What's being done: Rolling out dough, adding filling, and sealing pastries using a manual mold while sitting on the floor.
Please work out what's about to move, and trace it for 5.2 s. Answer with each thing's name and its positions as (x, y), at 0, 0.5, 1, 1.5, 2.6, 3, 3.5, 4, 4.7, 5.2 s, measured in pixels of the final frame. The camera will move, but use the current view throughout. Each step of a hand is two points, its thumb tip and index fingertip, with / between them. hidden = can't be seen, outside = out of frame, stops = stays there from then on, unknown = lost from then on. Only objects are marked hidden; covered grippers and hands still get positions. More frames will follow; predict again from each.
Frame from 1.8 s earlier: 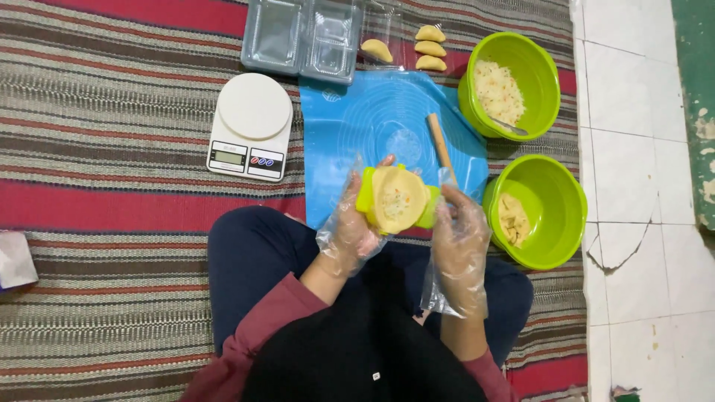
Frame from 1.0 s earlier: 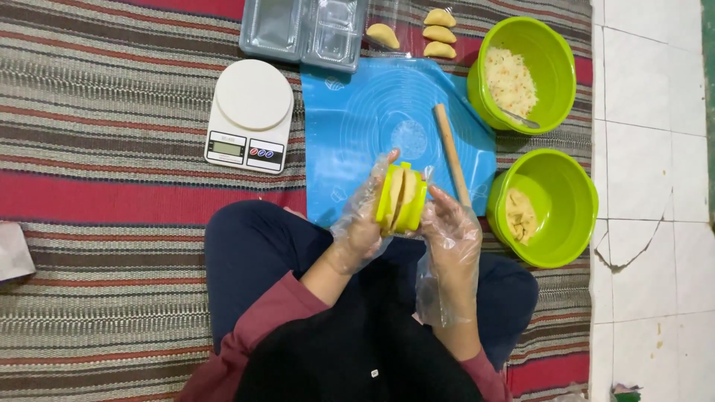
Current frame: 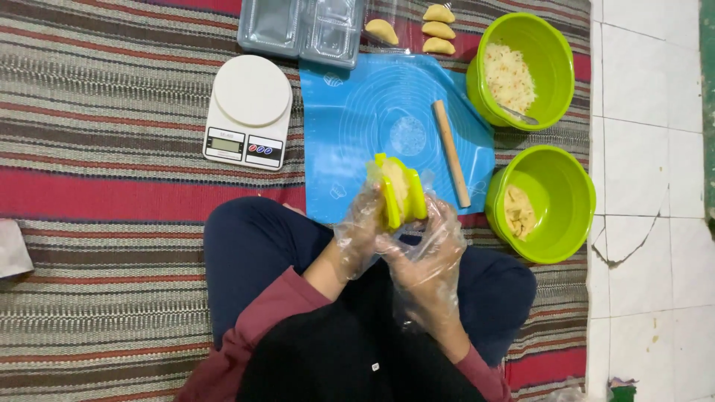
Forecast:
lime green pastry mold: (400, 193) (383, 204) (375, 201) (367, 206) (373, 206) (373, 208) (383, 212) stops
filled pastry dough: (397, 188) (381, 201) (371, 200) (364, 205) hidden hidden hidden hidden hidden hidden
left hand: (387, 174)/(409, 166) (364, 179)/(386, 176) (352, 176)/(369, 184) (312, 173)/(355, 185) (317, 172)/(385, 196) (323, 169)/(384, 195) (336, 169)/(388, 195) (345, 166)/(390, 194) (353, 165)/(390, 192) (355, 168)/(389, 193)
right hand: (358, 235)/(406, 199) (367, 221)/(404, 208) (359, 215)/(395, 202) (362, 223)/(391, 206) (385, 215)/(395, 212) (375, 199)/(376, 198) (387, 205)/(389, 200) (378, 206)/(382, 201) (395, 202)/(376, 196) (373, 214)/(382, 199)

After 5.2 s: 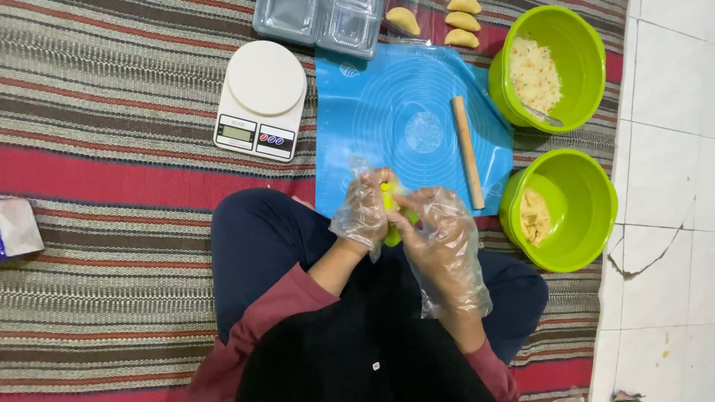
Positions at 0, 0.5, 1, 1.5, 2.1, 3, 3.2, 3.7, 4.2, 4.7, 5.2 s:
left hand: (366, 166)/(399, 194) (369, 169)/(399, 194) (374, 170)/(396, 199) (352, 158)/(396, 199) (371, 164)/(394, 196) (390, 191)/(381, 178) (396, 199)/(385, 182) (383, 186)/(381, 180) (392, 193)/(391, 190) (386, 187)/(381, 180) (382, 178)/(378, 174)
right hand: (383, 216)/(393, 201) (392, 216)/(394, 215) (392, 224)/(395, 219) (392, 234)/(398, 225) (396, 219)/(398, 208) (392, 211)/(406, 183) (392, 213)/(402, 183) (390, 212)/(403, 183) (398, 212)/(397, 200) (401, 209)/(402, 211) (408, 206)/(387, 198)

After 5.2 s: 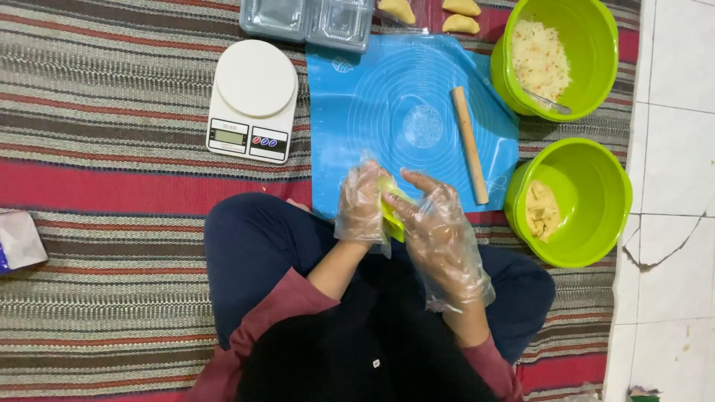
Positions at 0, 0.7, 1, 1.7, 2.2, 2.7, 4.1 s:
lime green pastry mold: (391, 209) (386, 198) (383, 196) (393, 197) (387, 205) (385, 200) (385, 196)
left hand: (380, 174)/(377, 168) (362, 160)/(366, 179) (376, 165)/(373, 171) (384, 159)/(383, 164) (383, 160)/(381, 167) (373, 154)/(373, 162) (372, 153)/(380, 170)
right hand: (402, 207)/(380, 199) (380, 220)/(405, 191) (375, 213)/(402, 186) (377, 221)/(413, 173) (394, 207)/(409, 172) (390, 216)/(389, 207) (387, 218)/(393, 210)

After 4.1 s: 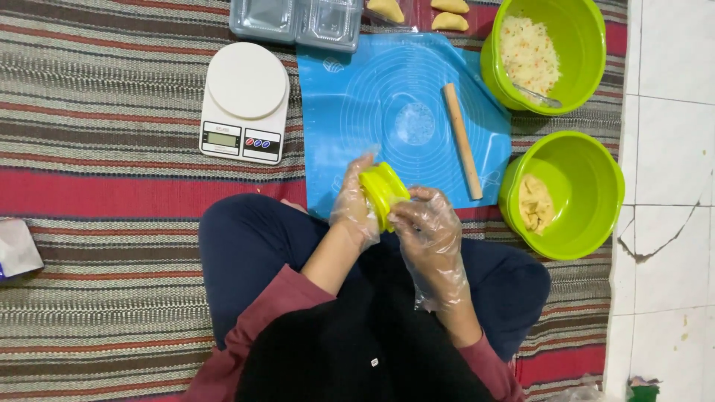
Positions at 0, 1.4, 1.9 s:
lime green pastry mold: (383, 194) (373, 187) (371, 187)
small dough scrap: hidden (405, 217) (434, 208)
left hand: (369, 151)/(377, 168) (345, 154)/(360, 167) (341, 151)/(358, 166)
right hand: (385, 217)/(390, 209) (385, 215)/(394, 213) (427, 199)/(436, 194)

